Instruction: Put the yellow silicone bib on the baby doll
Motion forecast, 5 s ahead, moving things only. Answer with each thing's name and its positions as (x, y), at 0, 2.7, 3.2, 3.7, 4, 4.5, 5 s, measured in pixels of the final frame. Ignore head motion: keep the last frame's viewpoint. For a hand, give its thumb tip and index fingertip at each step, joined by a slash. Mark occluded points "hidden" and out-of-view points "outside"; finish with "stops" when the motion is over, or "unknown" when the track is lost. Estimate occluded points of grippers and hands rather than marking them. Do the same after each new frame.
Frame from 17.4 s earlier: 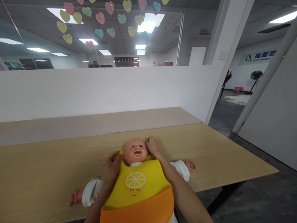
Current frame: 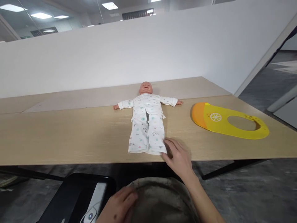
yellow silicone bib with orange pocket: (218, 119) (218, 119) (206, 107) (145, 110) (143, 104) stops
right hand: (164, 151)/(164, 142) (248, 135)/(247, 132) (217, 92)/(213, 92) (160, 70)/(156, 72) (152, 70)/(149, 68) unknown

